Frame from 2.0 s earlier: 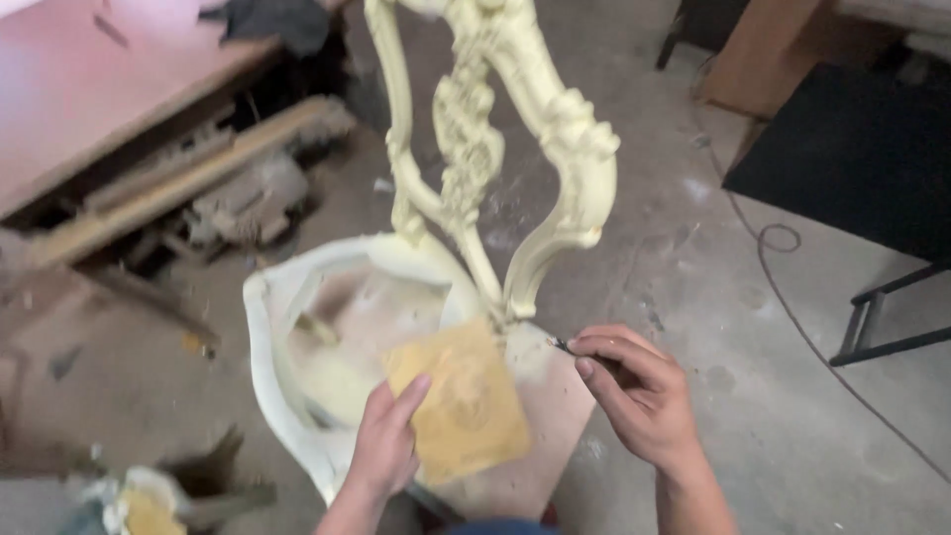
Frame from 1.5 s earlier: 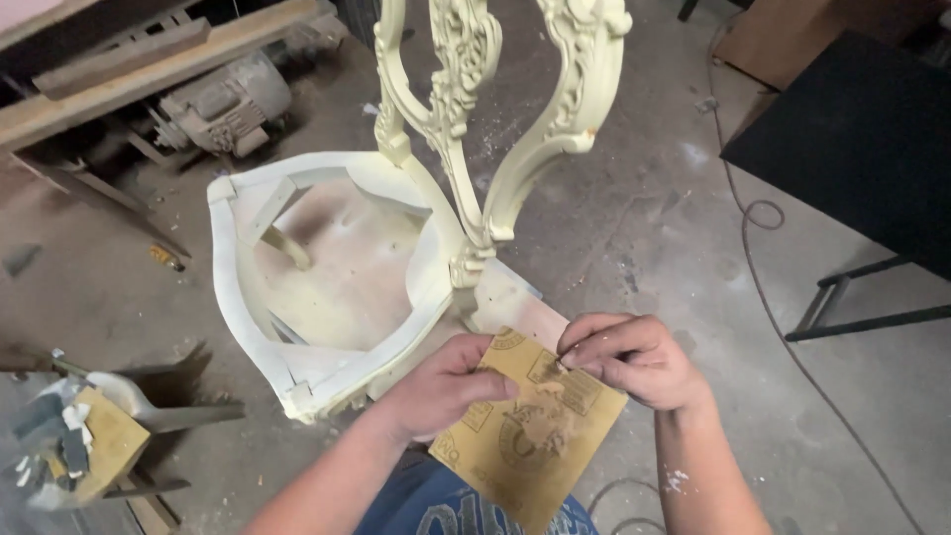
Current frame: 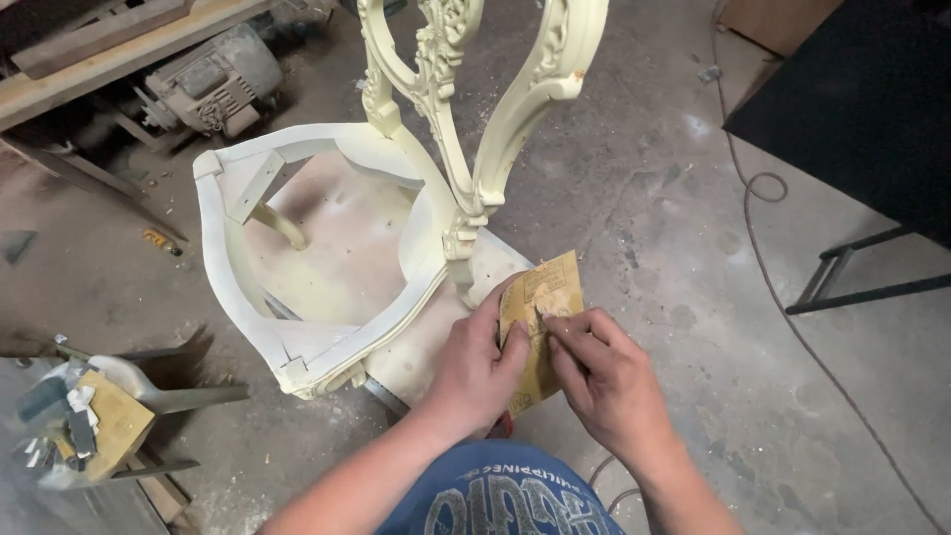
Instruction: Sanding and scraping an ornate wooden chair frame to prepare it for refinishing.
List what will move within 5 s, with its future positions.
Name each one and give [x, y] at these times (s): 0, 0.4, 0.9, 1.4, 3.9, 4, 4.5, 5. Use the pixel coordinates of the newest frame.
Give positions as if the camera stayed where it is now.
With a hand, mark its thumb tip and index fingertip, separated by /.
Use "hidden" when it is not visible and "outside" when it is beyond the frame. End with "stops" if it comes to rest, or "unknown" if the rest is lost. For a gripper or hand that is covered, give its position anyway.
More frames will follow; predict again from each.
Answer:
yellow sandpaper sheet with filler: [541, 330] [496, 318] [400, 308] [388, 299] [392, 290] [390, 288] [387, 298] [389, 319]
small metal scraper: [541, 322] [603, 286] [612, 38] [593, 18] [674, 221] [641, 250] [621, 314] [638, 195]
left hand: [519, 324]/[533, 278] [463, 307]/[476, 263] [377, 293]/[393, 280] [363, 282]/[378, 267] [364, 269]/[371, 262] [364, 267]/[372, 260] [366, 278]/[375, 272] [361, 297]/[372, 296]
right hand: [556, 344]/[543, 322] [603, 299]/[593, 284] [599, 89]/[611, 48] [578, 68]/[575, 31] [590, 200]/[645, 105] [584, 230]/[606, 179] [622, 315]/[615, 316] [640, 212]/[637, 195]

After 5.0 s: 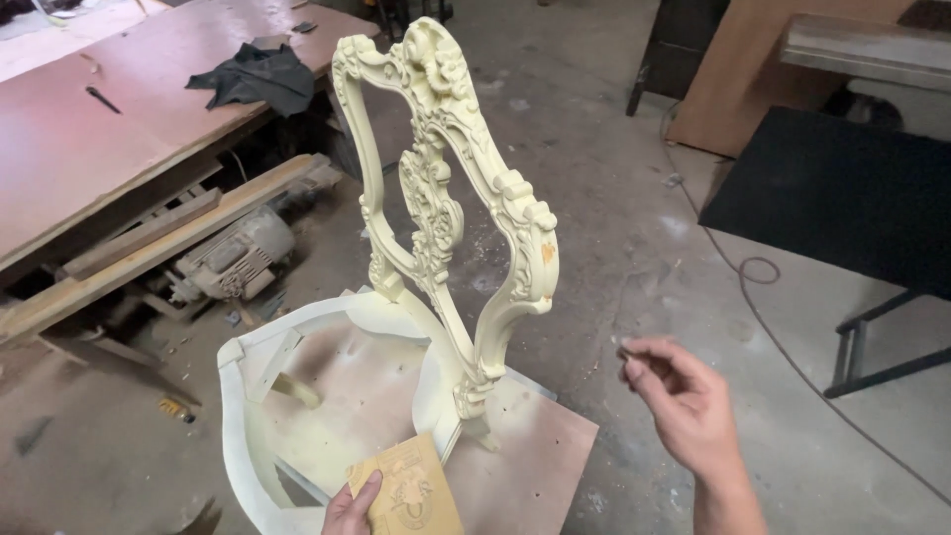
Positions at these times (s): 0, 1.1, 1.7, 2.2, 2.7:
yellow sandpaper sheet with filler: [406, 492] [426, 508] stops
small metal scraper: [626, 354] [579, 256] [580, 273] [589, 263] [584, 243]
left hand: [376, 473]/[387, 467] [391, 485]/[405, 478] [393, 486]/[407, 477] [391, 485]/[404, 478] [389, 484]/[399, 480]
right hand: [631, 369]/[625, 353] [601, 274]/[586, 259] [614, 294]/[582, 277] [618, 284]/[589, 264] [604, 256]/[592, 246]

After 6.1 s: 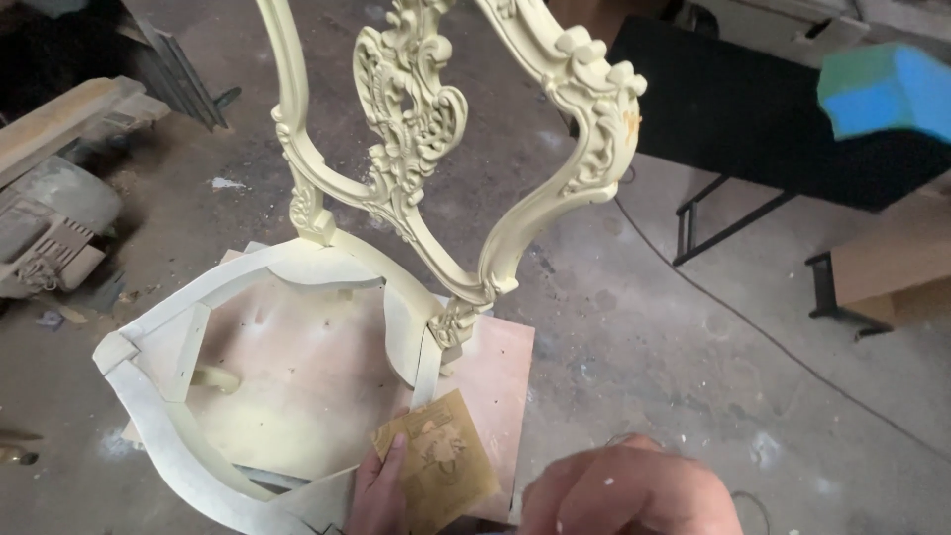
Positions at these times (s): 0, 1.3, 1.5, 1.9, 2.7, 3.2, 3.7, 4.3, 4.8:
yellow sandpaper sheet with filler: [437, 458] hidden hidden hidden [440, 453] [342, 470] outside outside [114, 502]
small metal scraper: hidden [628, 206] [625, 210] [637, 207] [590, 298] [619, 394] [624, 422] [667, 468] [560, 477]
right hand: outside [634, 222]/[636, 214] [638, 229]/[631, 217] [648, 231]/[640, 214] [599, 315]/[591, 300] [624, 412]/[622, 397] [627, 436]/[622, 423] [667, 481]/[670, 456] [557, 493]/[559, 472]

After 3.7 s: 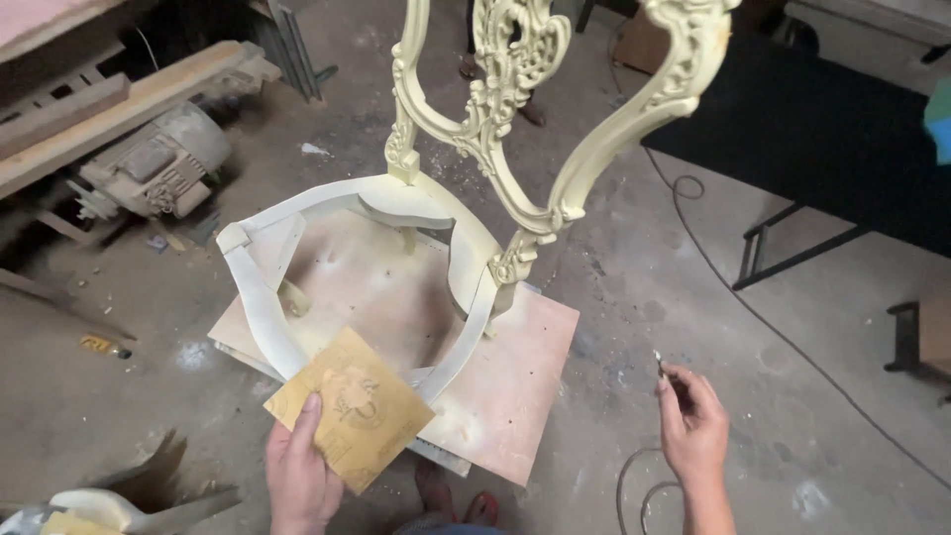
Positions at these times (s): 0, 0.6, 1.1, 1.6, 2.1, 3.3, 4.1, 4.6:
yellow sandpaper sheet with filler: [351, 407] [371, 443] [230, 336] [266, 282] [266, 288] [403, 368] outside outside
small metal scraper: [663, 370] [699, 437] [591, 425] [534, 453] [518, 483] [438, 379] outside outside
left hand: [311, 399]/[322, 372] [338, 432]/[348, 393] [189, 316]/[219, 307] [272, 249]/[280, 267] [300, 265]/[264, 259] [388, 324]/[423, 317] outside/[610, 521] outside
right hand: [665, 382]/[661, 372] [698, 448]/[704, 427] [586, 438]/[590, 421] [527, 459]/[539, 447] [508, 454]/[496, 478] [439, 397]/[440, 385] outside outside

